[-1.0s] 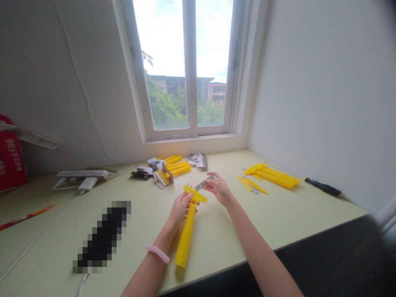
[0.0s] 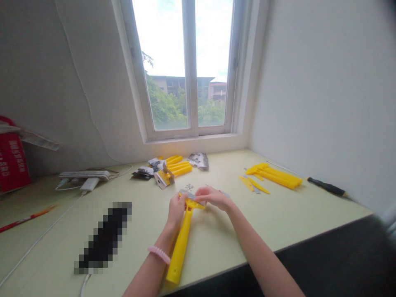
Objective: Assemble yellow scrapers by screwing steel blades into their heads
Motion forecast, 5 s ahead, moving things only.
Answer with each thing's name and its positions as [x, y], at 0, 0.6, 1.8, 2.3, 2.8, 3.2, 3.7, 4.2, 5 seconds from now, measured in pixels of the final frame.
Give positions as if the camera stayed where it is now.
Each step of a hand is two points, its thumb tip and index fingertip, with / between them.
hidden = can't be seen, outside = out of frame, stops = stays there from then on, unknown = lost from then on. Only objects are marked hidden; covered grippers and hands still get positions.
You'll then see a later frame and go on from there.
steel scraper blade: [191, 196] [187, 192] [188, 187] [189, 186] [186, 189] stops
right hand: [196, 200]/[195, 199] [195, 196]/[197, 200] [199, 189]/[197, 190] [201, 188]/[199, 187] [198, 191]/[197, 189] [196, 194]/[198, 194] [196, 192]/[195, 194] [197, 192]/[196, 193] [196, 196]/[193, 194]

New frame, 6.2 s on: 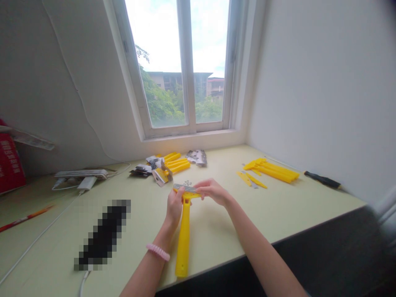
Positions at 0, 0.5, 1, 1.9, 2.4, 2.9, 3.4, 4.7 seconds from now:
yellow scraper handle: [184, 231] [186, 231] [189, 231] [190, 229] [188, 228] [188, 208] [190, 205] [197, 214]
steel scraper blade: [185, 188] [186, 187] [187, 188] [186, 187] [184, 186] [185, 172] [185, 170] [185, 176]
left hand: [184, 186]/[186, 190] [185, 186]/[186, 188] [181, 187]/[184, 191] [178, 187]/[181, 190] [177, 186]/[180, 187] [185, 177]/[191, 180] [187, 174]/[190, 177] [181, 178]/[182, 175]
right hand: [196, 191]/[192, 191] [195, 192]/[196, 192] [195, 192]/[194, 191] [195, 189]/[195, 190] [196, 190]/[194, 187] [197, 175]/[196, 172] [199, 171]/[196, 167] [198, 174]/[194, 173]

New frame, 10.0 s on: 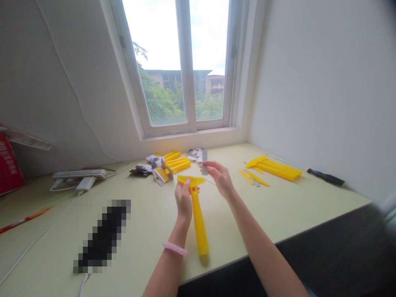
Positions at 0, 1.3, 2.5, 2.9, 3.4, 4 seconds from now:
steel scraper blade: [205, 163] [194, 177] [191, 178] stops
left hand: [188, 179]/[190, 180] [198, 180]/[199, 180] [189, 178]/[191, 180] [186, 179]/[188, 179] [187, 179]/[187, 179] [194, 179]/[197, 185]
right hand: [207, 168]/[204, 161] [197, 176]/[196, 174] [203, 180]/[200, 182] stops

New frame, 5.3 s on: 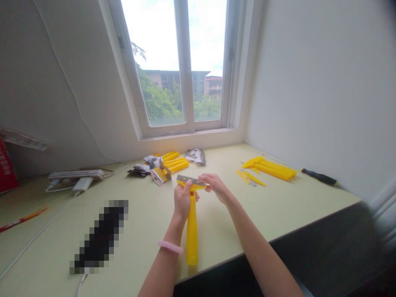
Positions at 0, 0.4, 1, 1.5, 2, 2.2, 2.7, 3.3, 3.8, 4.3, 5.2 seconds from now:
yellow scraper handle: [192, 223] [194, 229] [196, 231] [195, 231] [193, 229] [193, 228] [193, 228] [192, 228] [192, 228] [191, 226] [194, 223]
steel scraper blade: [190, 180] [201, 187] [205, 191] [204, 191] [197, 187] [197, 187] [197, 187] [197, 188] [194, 186] [195, 186] [188, 181]
yellow plastic clamp plate: [254, 179] [254, 179] [254, 179] [254, 179] [251, 177] [250, 177] [257, 169] [206, 170] [202, 181] [204, 173] [204, 175]
left hand: [191, 179]/[195, 185] [203, 185]/[203, 190] [206, 189]/[209, 193] [205, 188]/[204, 193] [197, 186]/[199, 191] [197, 186]/[198, 191] [198, 186]/[197, 191] [198, 187]/[198, 191] [199, 187]/[200, 191] [196, 184]/[197, 190] [190, 181]/[191, 186]
right hand: [199, 177]/[201, 184] [199, 181]/[198, 185] [200, 186]/[201, 190] [197, 185]/[199, 190] [247, 175]/[247, 173] [253, 179]/[254, 182] [258, 173]/[258, 172] [209, 171]/[209, 168] [203, 174]/[201, 174] [206, 176]/[203, 174] [202, 185]/[202, 185]

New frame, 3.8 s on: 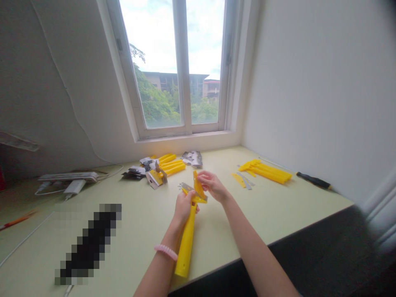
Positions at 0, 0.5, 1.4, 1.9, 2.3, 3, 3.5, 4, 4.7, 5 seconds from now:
yellow scraper handle: [187, 233] [187, 231] [189, 228] [190, 227] [199, 223] [199, 223] [200, 222] stops
yellow plastic clamp plate: [198, 185] [199, 177] [200, 178] [201, 177] stops
left hand: [195, 190]/[196, 194] [192, 188]/[193, 193] [186, 184]/[187, 189] [186, 185]/[188, 188] [179, 184]/[181, 186] [179, 183]/[179, 186] [179, 183]/[179, 186] [179, 183]/[180, 185] [176, 185]/[179, 185] [181, 185]/[181, 187]
right hand: [199, 178]/[198, 177] [202, 179]/[200, 177] [198, 188]/[199, 188] [198, 187]/[200, 188] [201, 184]/[203, 185] [202, 183]/[201, 185] [197, 182]/[198, 183] [196, 183]/[199, 184] unknown

